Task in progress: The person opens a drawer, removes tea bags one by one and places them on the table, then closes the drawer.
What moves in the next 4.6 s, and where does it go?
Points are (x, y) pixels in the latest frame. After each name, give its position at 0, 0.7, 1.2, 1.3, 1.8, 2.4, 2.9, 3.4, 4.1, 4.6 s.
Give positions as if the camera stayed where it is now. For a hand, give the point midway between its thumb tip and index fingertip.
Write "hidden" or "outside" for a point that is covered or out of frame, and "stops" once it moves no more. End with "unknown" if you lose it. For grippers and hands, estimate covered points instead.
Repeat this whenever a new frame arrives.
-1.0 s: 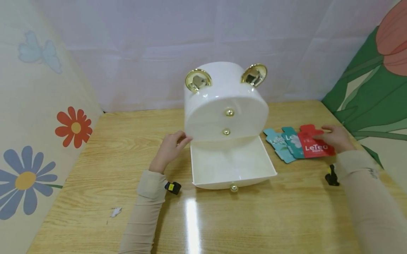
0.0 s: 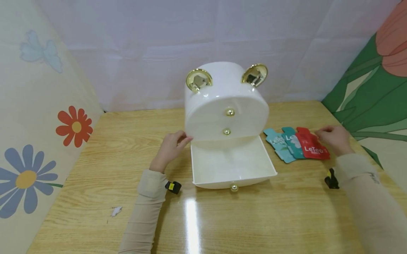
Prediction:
right hand: (326, 132) (312, 125) (298, 131) (294, 133) (272, 149) (250, 176) (239, 193) (240, 192) (242, 186) (243, 179)

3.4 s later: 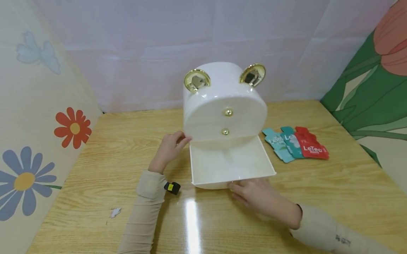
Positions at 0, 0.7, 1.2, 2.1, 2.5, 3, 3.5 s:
white drawer with gold knob: (231, 165) (231, 164) (230, 159) (227, 151) (226, 147) (225, 145) (223, 143)
right hand: (239, 192) (242, 186) (242, 179) (238, 163) (235, 155) (234, 150) (232, 149)

